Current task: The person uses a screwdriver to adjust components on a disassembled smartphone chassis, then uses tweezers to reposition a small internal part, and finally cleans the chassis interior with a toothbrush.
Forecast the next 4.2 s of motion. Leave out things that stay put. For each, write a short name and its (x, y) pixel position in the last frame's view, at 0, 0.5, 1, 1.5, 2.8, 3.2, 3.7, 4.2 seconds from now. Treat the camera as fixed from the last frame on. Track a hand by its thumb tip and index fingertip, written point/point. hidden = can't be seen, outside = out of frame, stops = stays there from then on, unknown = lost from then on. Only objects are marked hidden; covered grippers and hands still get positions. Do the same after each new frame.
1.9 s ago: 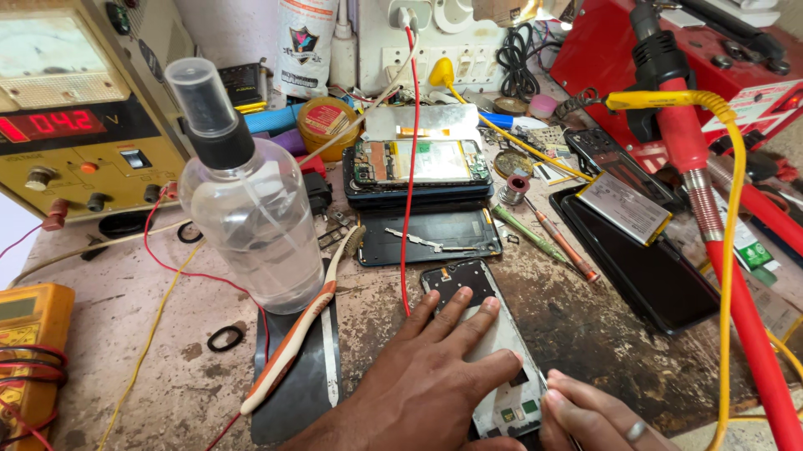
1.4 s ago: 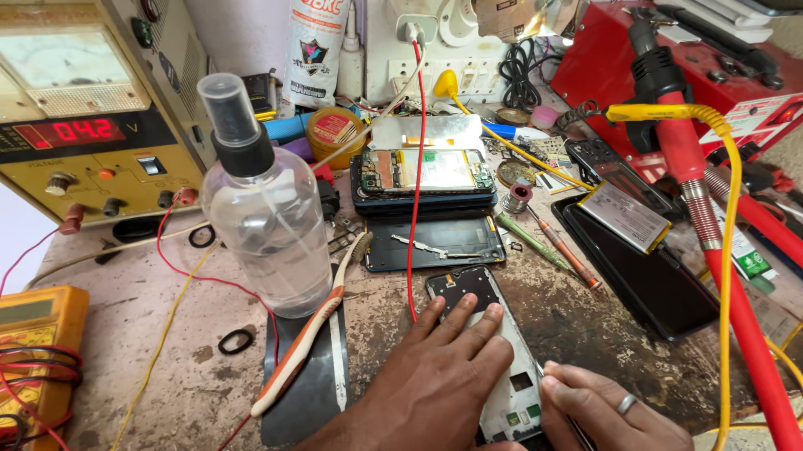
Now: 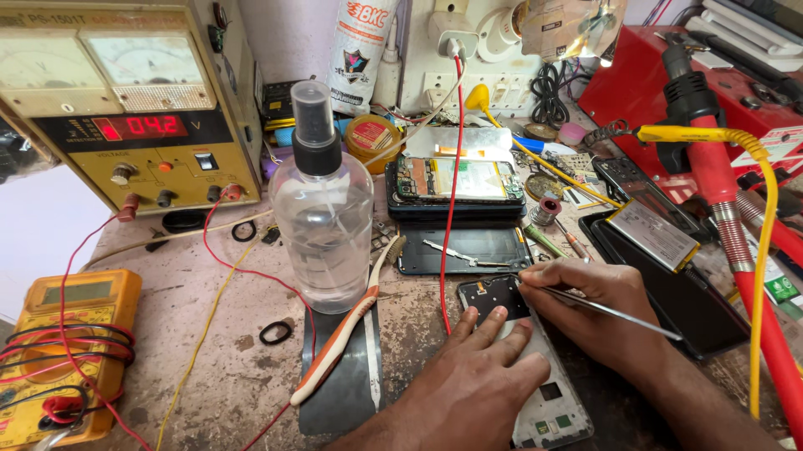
grey and black smartphone chassis: (526, 358) (527, 360) (528, 359) (528, 361) (537, 361) (537, 361) (551, 359) (549, 360)
metal tweezers: (592, 306) (585, 313) (589, 324) (619, 322) (571, 297) (576, 308) (700, 414) (709, 441)
left hand: (520, 413)/(526, 371) (520, 403)/(527, 373) (519, 403)/(529, 372) (518, 405)/(529, 369) (494, 420)/(467, 306) (509, 418)/(471, 297) outside/(525, 305) (563, 383)/(525, 382)
right hand: (528, 295)/(528, 280) (519, 302)/(517, 286) (522, 299)/(525, 285) (545, 297)/(550, 279) (497, 287)/(500, 285) (501, 301)/(504, 296) (637, 399)/(645, 386) (675, 431)/(667, 415)

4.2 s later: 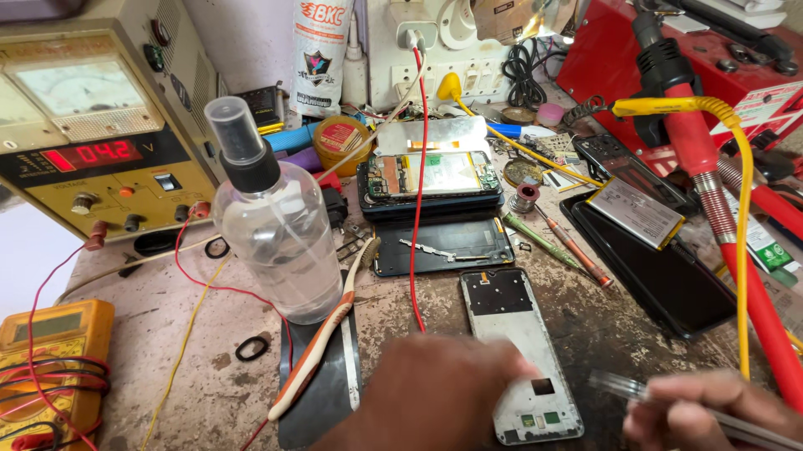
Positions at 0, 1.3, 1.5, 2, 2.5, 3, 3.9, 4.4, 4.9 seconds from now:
grey and black smartphone chassis: (518, 352) (534, 320) (531, 319) (528, 321) (526, 320) (567, 341) (566, 373) (563, 371) (562, 367)
metal tweezers: (696, 415) (562, 331) (556, 316) (549, 307) (548, 313) (589, 360) (605, 350) (610, 400) (591, 413)
left hand: (532, 376)/(497, 377) (517, 404)/(440, 298) (514, 402)/(437, 303) (511, 399)/(444, 310) (509, 394)/(443, 302) (501, 384)/(464, 330) (503, 428)/(489, 295) (494, 413)/(493, 301) (496, 401)/(494, 299)
right hand: (662, 407)/(654, 392) (508, 348)/(507, 337) (501, 337)/(497, 327) (491, 327)/(487, 315) (490, 334)/(487, 318) (523, 382)/(522, 370) (531, 374)/(533, 350) (533, 422)/(535, 389) (534, 413)/(522, 390)

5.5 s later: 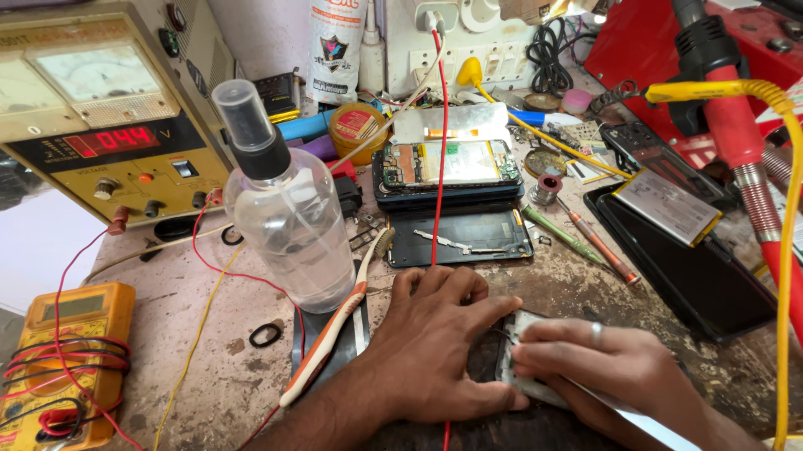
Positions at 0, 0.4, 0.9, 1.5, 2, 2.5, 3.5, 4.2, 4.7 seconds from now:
grey and black smartphone chassis: (585, 373) (582, 360) (581, 356) (584, 354) (585, 356) (586, 354) (584, 355) (583, 355) (594, 356)
metal tweezers: (609, 403) (687, 335) (579, 384) (556, 384) (565, 382) (571, 383) (598, 386) (703, 390) (751, 403)
left hand: (517, 411)/(514, 301) (517, 427)/(499, 305) (514, 422)/(489, 310) (515, 417)/(491, 314) stops
right hand: (540, 385)/(528, 362) (607, 341)/(621, 327) (538, 364)/(561, 354) (544, 382)/(557, 373) (548, 372)/(553, 366) (547, 373)/(553, 365) (562, 370)/(571, 361) (646, 365)/(647, 354) (692, 360)/(700, 360)

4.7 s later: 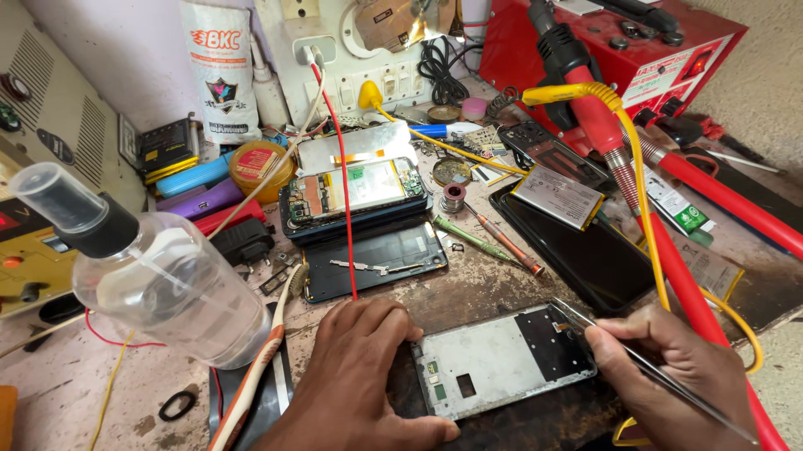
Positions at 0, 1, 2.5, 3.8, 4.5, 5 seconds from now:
grey and black smartphone chassis: (504, 361) (504, 361) (495, 352) (498, 351) (511, 398) (505, 395)
metal tweezers: (650, 370) (667, 404) (671, 384) (730, 425) (637, 404) (540, 313)
left hand: (444, 433)/(411, 340) (454, 430)/(413, 342) (526, 398)/(486, 327) (526, 397)/(488, 333) (526, 449)/(542, 396) outside/(499, 444)
right hand: (598, 340)/(605, 338) (632, 361)/(634, 372) (624, 341)/(618, 348) (666, 380)/(661, 398) (620, 403)/(597, 362) (503, 324)/(485, 309)

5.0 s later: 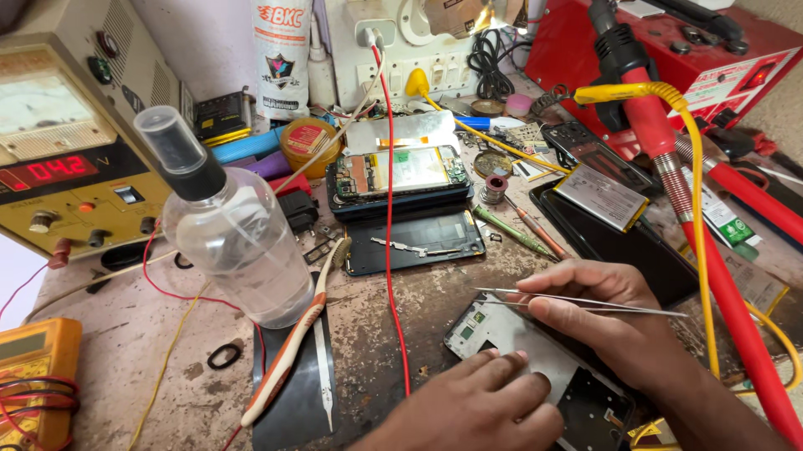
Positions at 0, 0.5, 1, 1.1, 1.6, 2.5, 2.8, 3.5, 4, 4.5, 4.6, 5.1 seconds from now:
grey and black smartphone chassis: (540, 373) (513, 357) (493, 361) (491, 358) (490, 354) (493, 354) (492, 356) stops
metal tweezers: (580, 302) (605, 364) (572, 291) (573, 286) (556, 282) (558, 287) (556, 280) (558, 286) (590, 304) (628, 317) (642, 310) (628, 315)
left hand: (537, 440)/(531, 418) (533, 415)/(499, 330) (509, 383)/(513, 331) (508, 382)/(513, 333) (514, 385)/(514, 336) (515, 385)/(516, 334) (516, 385)/(515, 339) (517, 386)/(516, 338) (546, 431)/(513, 334) (544, 431)/(508, 332) (544, 431)/(507, 331) (551, 441)/(506, 331)
right hand: (541, 309)/(523, 294) (580, 345)/(556, 323) (531, 286)/(516, 272) (527, 284)/(513, 271) (517, 288)/(507, 273) (516, 295)/(506, 279) (515, 287)/(507, 272) (513, 289)/(508, 273) (540, 296)/(537, 284) (573, 300)/(573, 301) (583, 292)/(582, 295) (573, 294)/(568, 292)

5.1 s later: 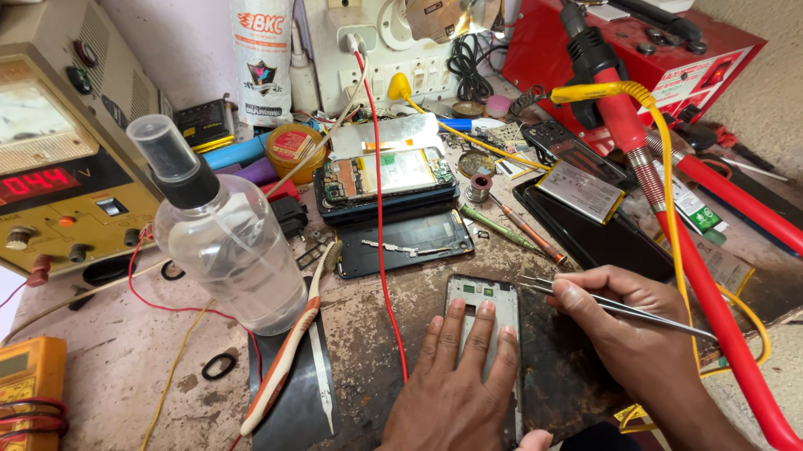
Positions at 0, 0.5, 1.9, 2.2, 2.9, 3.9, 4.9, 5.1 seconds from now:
grey and black smartphone chassis: (483, 357) (482, 358) (494, 329) (491, 327) (516, 306) (447, 305) (409, 288) (412, 286)
metal tweezers: (617, 308) (631, 325) stops
white and orange toothbrush: (294, 336) (294, 336) (301, 338) (593, 332) (568, 319) (551, 264) (560, 390) (545, 417)
left hand: (550, 436)/(500, 329) (541, 430)/(497, 325) (460, 359)/(441, 296) (490, 391)/(437, 275) (498, 340)/(440, 227) (360, 191)/(459, 201) (300, 201)/(397, 183) (299, 204)/(394, 183)
right hand: (563, 290)/(558, 288) (570, 298)/(581, 289) (300, 397)/(301, 383) (565, 342)/(576, 318) (599, 355)/(588, 317) (583, 306)/(569, 275) (599, 420)/(584, 384) (573, 418)/(562, 385)

